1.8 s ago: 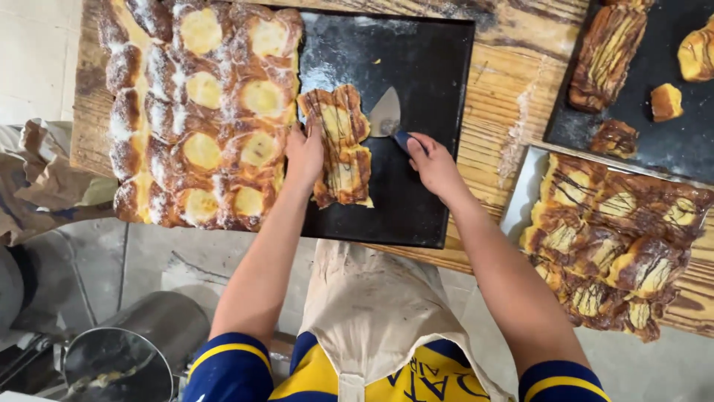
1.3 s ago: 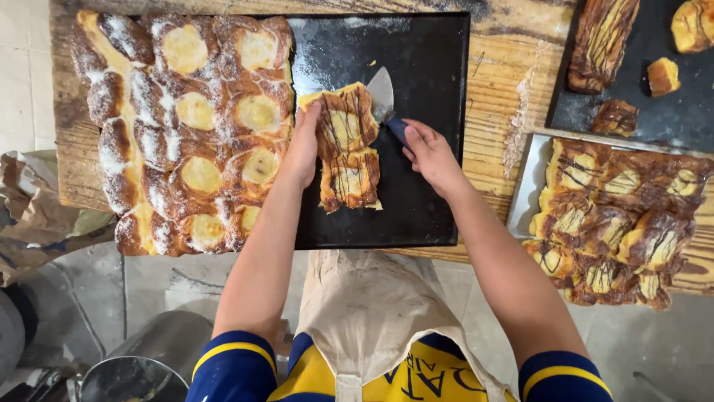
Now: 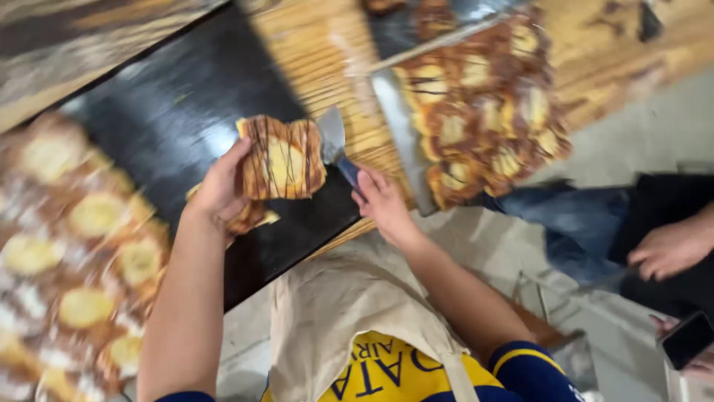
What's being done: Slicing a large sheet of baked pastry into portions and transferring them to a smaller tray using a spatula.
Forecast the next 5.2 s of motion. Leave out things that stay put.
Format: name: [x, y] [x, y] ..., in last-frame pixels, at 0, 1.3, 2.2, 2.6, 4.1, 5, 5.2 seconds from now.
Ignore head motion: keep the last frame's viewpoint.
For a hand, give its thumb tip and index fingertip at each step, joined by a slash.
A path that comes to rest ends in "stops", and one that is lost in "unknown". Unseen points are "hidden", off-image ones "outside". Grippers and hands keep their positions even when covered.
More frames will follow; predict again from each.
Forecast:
metal spatula with blue handle: [335, 145] [474, 105] [270, 189] [370, 186] [597, 134] [550, 152] [552, 152]
chocolate-drizzled pastry square: [281, 159] [481, 123] [481, 123] [481, 123] [481, 123] [495, 122] [503, 113]
chocolate-drizzled pastry square: [243, 218] [243, 218] [229, 201] [329, 174] hidden hidden hidden
dark chocolate-drizzled pastry square: [533, 109] [533, 109] [533, 109] [533, 109] [559, 102] [557, 91] [557, 91]
left hand: [255, 137]/[276, 138] [354, 97]/[355, 88] [201, 204]/[202, 202] [297, 156]/[299, 154] [591, 69]/[567, 65] [543, 95]/[515, 87] [546, 81]/[520, 76]
right hand: [362, 173]/[359, 168] [487, 160]/[486, 141] [296, 195]/[288, 188] [378, 201]/[367, 188] [577, 167]/[563, 160] [529, 191]/[524, 179] [536, 192]/[529, 184]

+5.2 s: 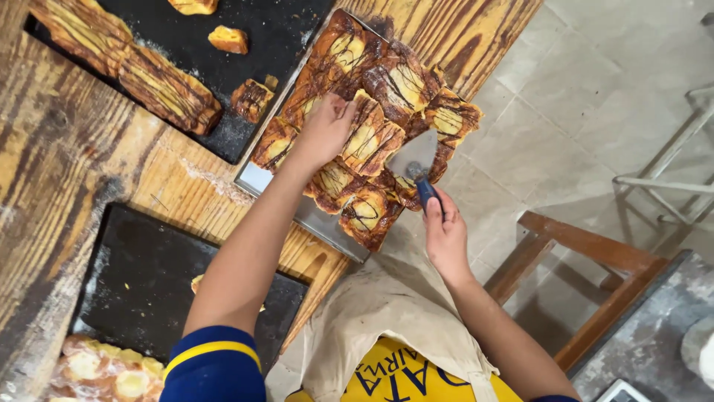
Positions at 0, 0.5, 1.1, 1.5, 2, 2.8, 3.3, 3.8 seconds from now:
metal spatula with blue handle: [416, 164] [266, 261] [294, 241] [368, 202] [500, 124] [447, 2] [436, 1] outside
small silver tray of pastries: [355, 134] [355, 134] [355, 134] [355, 134] [355, 134] [355, 134] [357, 133] [380, 164]
chocolate-drizzled pastry square: hidden [221, 294] [248, 247] [332, 180] [334, 197] stops
left hand: [357, 108]/[345, 106] [188, 342]/[175, 340] [220, 247]/[220, 237] [310, 165]/[303, 159] [263, 211]/[262, 198] [346, 271]/[356, 265] [351, 245]/[369, 241] [396, 305]/[383, 269]
right hand: [435, 203]/[433, 190] [291, 267]/[292, 254] [321, 271]/[316, 256] [385, 235]/[382, 223] [523, 165]/[511, 168] [468, 27]/[472, 30] [461, 60]/[461, 62] [484, 104]/[471, 113]

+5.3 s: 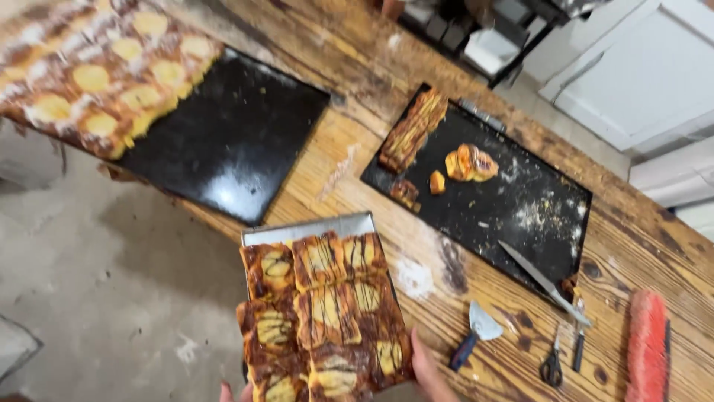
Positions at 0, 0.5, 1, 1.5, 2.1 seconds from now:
small silver tray of pastries: [324, 313] [334, 297] [303, 140] [290, 67] [296, 40]
left hand: [224, 353]/[265, 339] [223, 348]/[268, 335] [176, 140]/[234, 146] [165, 50]/[220, 71] [172, 30]/[224, 33]
right hand: [416, 327]/[405, 331] [429, 324]/[419, 324] [372, 185]/[362, 187] [349, 108]/[347, 124] [346, 75]/[341, 86]

